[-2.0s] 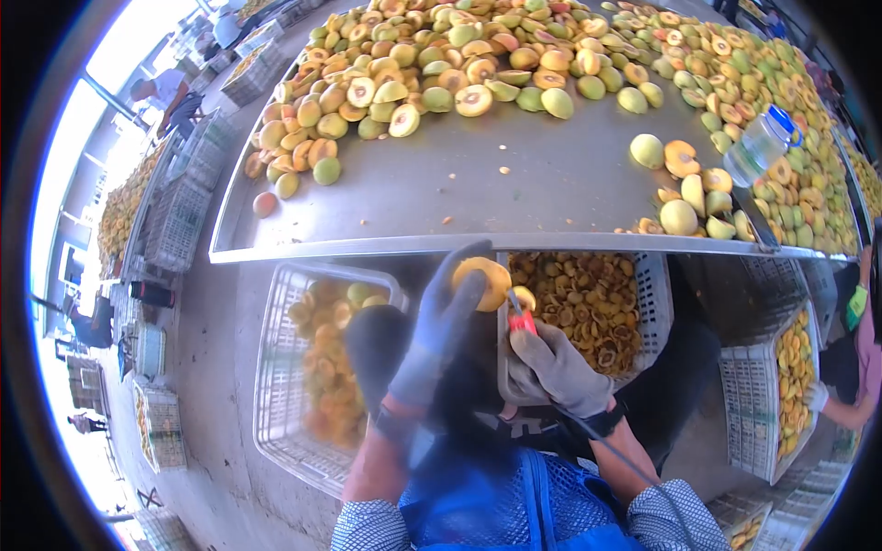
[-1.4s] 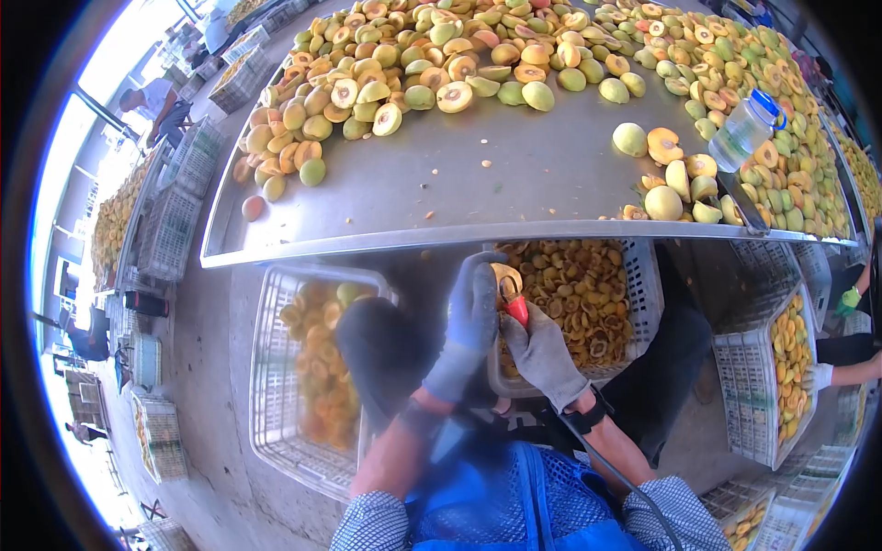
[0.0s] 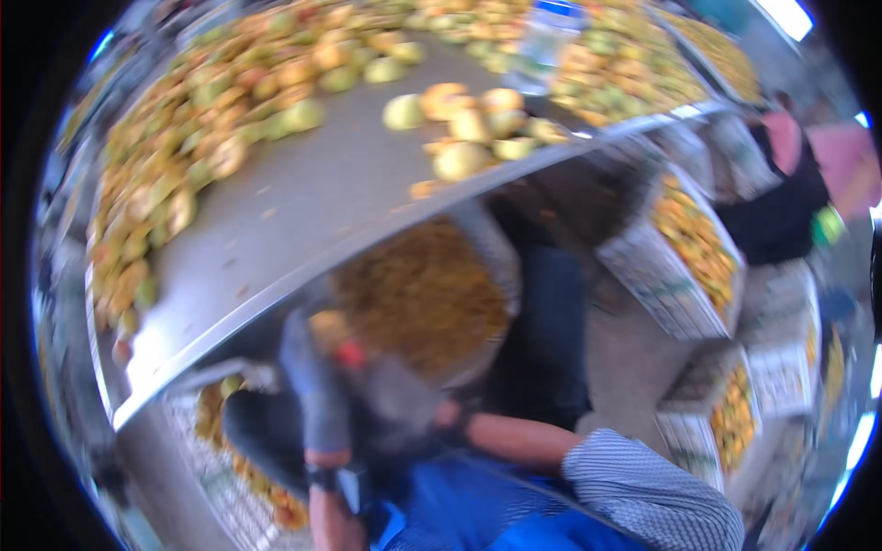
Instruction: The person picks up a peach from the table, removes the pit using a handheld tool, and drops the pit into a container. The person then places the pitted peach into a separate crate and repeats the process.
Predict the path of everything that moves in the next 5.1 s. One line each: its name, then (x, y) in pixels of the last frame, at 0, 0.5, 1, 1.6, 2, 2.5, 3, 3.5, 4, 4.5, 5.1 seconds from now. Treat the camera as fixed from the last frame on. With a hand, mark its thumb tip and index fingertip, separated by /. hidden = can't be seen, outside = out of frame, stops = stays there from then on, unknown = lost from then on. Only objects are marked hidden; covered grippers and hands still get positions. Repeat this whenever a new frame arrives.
red-handled pitting tool: (349, 354) (364, 357) (367, 356) (357, 367) (311, 392) (332, 377) (364, 392) (394, 331) (343, 349) (296, 379) (291, 392)
yellow-orange peach half: (328, 329) (344, 341) (348, 333) (328, 335) (269, 367) (293, 377) (238, 393) hidden hidden hidden hidden
green peach half: (145, 292) (145, 292) (145, 292) (145, 292) (145, 292) (145, 292) (145, 292) (140, 292) (186, 345) (282, 362) (284, 368)
left hand: (297, 317)/(317, 309) (324, 311)/(346, 313) (324, 304)/(349, 310) (351, 327)/(356, 332) (289, 362)/(299, 365) (255, 348)/(290, 350) (194, 374)/(225, 361) (141, 299)/(122, 294) (150, 365)/(164, 339) (225, 369)/(268, 349) (254, 363)/(276, 356)
right hand: (341, 374)/(347, 372) (360, 366)/(354, 364) (356, 371)/(354, 370) (357, 380)/(370, 401) (322, 391)/(329, 423) (338, 387)/(354, 406) (377, 397)/(375, 422) (394, 344)/(404, 359) (343, 358)/(357, 373) (297, 400)/(302, 376) (291, 410)/(299, 409)

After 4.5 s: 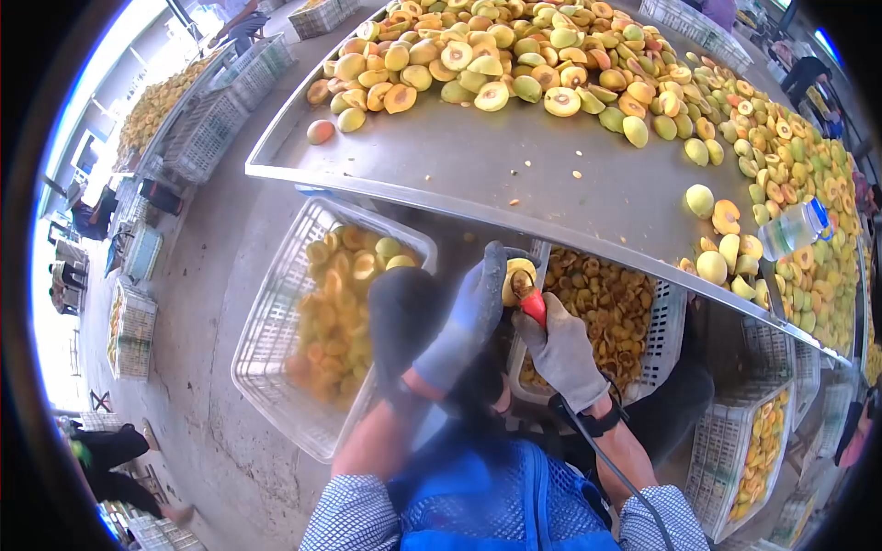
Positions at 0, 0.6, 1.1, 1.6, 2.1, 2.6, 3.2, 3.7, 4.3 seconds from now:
red-handled pitting tool: (532, 303) (508, 307) (525, 317) (519, 320) (527, 328) (565, 344) (555, 343) (551, 340) (556, 302)
yellow-green peach half: (351, 120) (351, 120) (351, 120) (351, 120) (351, 120) (351, 120) (352, 115) (373, 117) (523, 264)
left hand: (491, 242)/(523, 262) (512, 261)/(519, 272) (525, 258)/(527, 272) (525, 265)/(543, 297) (557, 267)/(550, 304) (494, 232)/(554, 272) (348, 119)/(333, 113) (371, 121)/(351, 107) (507, 230)/(540, 242)
right hand: (520, 318)/(533, 305) (497, 319)/(495, 322) (510, 328)/(509, 337) (524, 329)/(514, 355) (528, 332)/(513, 361) (565, 357)/(551, 378) (549, 357)/(548, 367) (542, 341)/(538, 354) (539, 323)/(528, 325)

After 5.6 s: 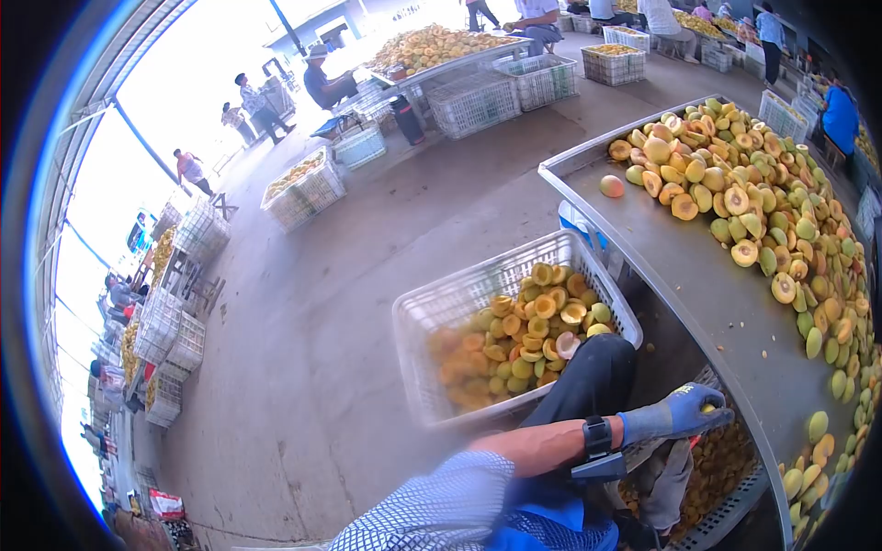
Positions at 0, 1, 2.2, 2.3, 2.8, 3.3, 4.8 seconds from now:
red-handled pitting tool: (693, 439) (682, 449) (650, 480) (652, 478) (680, 456) (698, 447) (684, 454)
yellow-green peach half: (708, 408) (699, 444) hidden hidden hidden hidden hidden
orange peach half: (685, 207) (685, 207) (688, 210) (691, 212) (711, 326) (715, 410) (703, 440)
left hand: (729, 417)/(719, 415) (728, 431)/(714, 448) (686, 207)/(683, 198) (690, 209)/(687, 197) (717, 326)/(715, 304) (719, 394)/(723, 389) (722, 438)/(712, 447)
right hand: (687, 443)/(660, 448) (680, 457)/(654, 471) (640, 484)/(632, 491) (638, 487)/(654, 478) (666, 466)/(681, 454) (689, 447)/(689, 440) (677, 454)/(660, 464)

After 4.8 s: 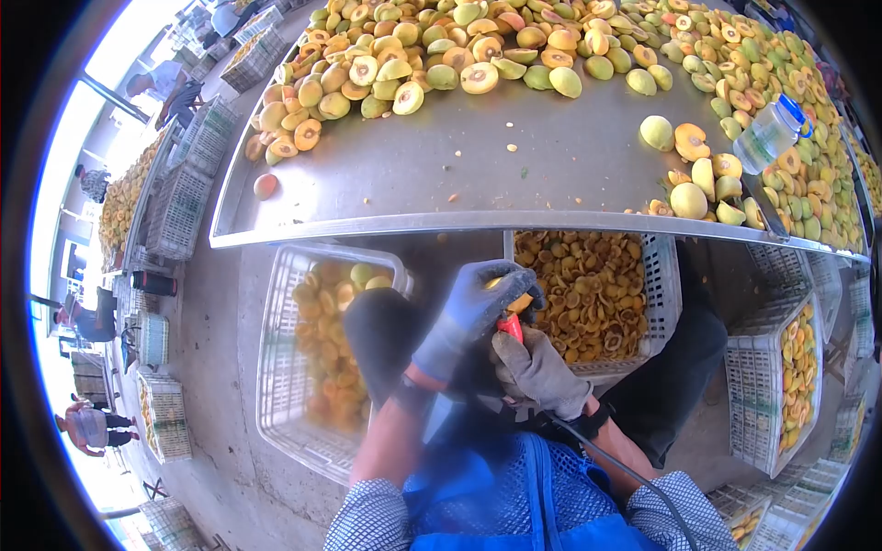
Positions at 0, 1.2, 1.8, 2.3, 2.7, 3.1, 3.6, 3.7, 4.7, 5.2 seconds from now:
red-handled pitting tool: (510, 325) (565, 297) (532, 308) (504, 276) (535, 285) (527, 294) (535, 294) (535, 292) (526, 313) (520, 325)
orange peach half: (513, 295) (277, 291) hidden hidden hidden hidden hidden hidden hidden hidden
red-blushed peach half: (266, 186) (266, 186) (268, 173) (480, 250) (525, 255) (517, 270) (511, 261) (514, 263) (535, 286) (533, 299)
left hand: (528, 275)/(534, 287) (297, 292)/(293, 282) (263, 161)/(269, 156) (436, 215)/(485, 223) (504, 234)/(526, 242) (504, 233)/(513, 250) (487, 235)/(514, 240) (494, 239)/(519, 244) (541, 256)/(549, 269) (538, 263)/(551, 293)
right hand: (497, 337)/(499, 354) (569, 310)/(562, 337) (528, 316)/(524, 331) (492, 297)/(507, 288) (525, 301)/(535, 291) (515, 310)/(528, 300) (522, 308)/(526, 302) (522, 306)/(525, 302) (520, 322)/(515, 355) (519, 334)/(511, 366)

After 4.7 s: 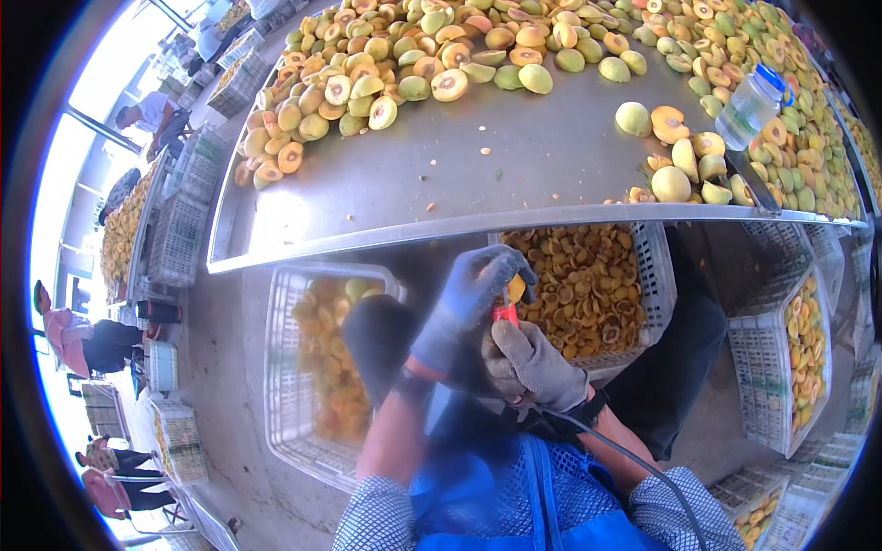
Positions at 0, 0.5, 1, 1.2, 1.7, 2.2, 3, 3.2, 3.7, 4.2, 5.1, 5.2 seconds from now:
red-handled pitting tool: (504, 314) (499, 326) (566, 302) (583, 295) (596, 300) (584, 301) (570, 274) (564, 286) (560, 296) (559, 319) (597, 308) (598, 305)
green peach half: (507, 77) (507, 77) (507, 77) (507, 77) (507, 77) (522, 117) (556, 243) (556, 254) (562, 265) (570, 286) (346, 284) (334, 284)
light green peach half: (535, 79) (535, 79) (535, 79) (535, 79) (535, 79) (544, 99) (518, 108) stops
left hand: (514, 256)/(525, 268) (508, 264)/(527, 292) (352, 281)/(346, 267) (303, 284)/(288, 286) (641, 122)/(632, 97) (548, 109)/(554, 83) (541, 215)/(544, 209) (543, 229)/(543, 231) (562, 233)/(578, 238) (572, 253)/(592, 269) (399, 251)/(397, 244) (360, 270)/(351, 263)
right hand: (499, 323)/(497, 356) (498, 336)/(494, 367) (562, 313)/(555, 334) (577, 304)/(568, 326) (587, 304)/(584, 321) (574, 310)/(568, 323) (558, 290)/(559, 278) (550, 298)/(555, 291) (550, 304)/(547, 297) (559, 333)/(542, 367) (598, 317)/(583, 342) (597, 314)/(582, 339)

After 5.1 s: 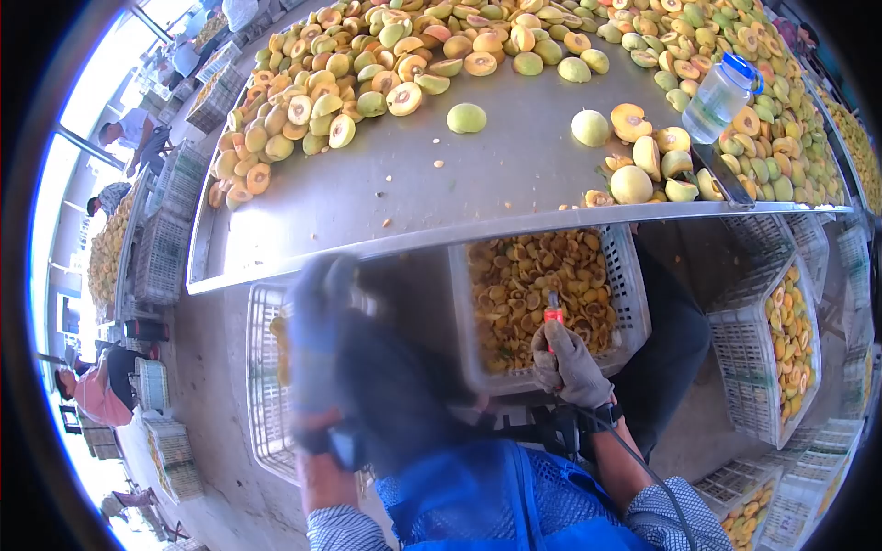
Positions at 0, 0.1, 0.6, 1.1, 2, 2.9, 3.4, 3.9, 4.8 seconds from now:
red-handled pitting tool: (554, 315) (555, 312) (527, 325) (574, 323) (543, 319) (539, 339) (556, 332) (523, 330) (477, 305)
light green peach half: (466, 118) (466, 118) (471, 115) (495, 243) (533, 281) (553, 316) (478, 295) hidden hidden
pale yellow peach half: (342, 131) (342, 131) (342, 131) (342, 131) (342, 131) (342, 131) (342, 131) (342, 131) (460, 272)
left hand: (347, 271)/(348, 263) (315, 290)/(308, 283) (473, 126)/(462, 99) (468, 219)/(492, 200) (513, 254)/(529, 258) (563, 292)/(566, 312) (443, 260)/(479, 268) (319, 152)/(302, 152) (429, 248)/(453, 245)
right hand: (555, 324)/(541, 349) (555, 321)/(541, 346) (518, 338)/(519, 343) (563, 330)/(554, 323) (534, 339)/(527, 337) (537, 346)/(515, 374) (558, 347)/(539, 370) (518, 341)/(522, 354) (464, 319)/(470, 306)

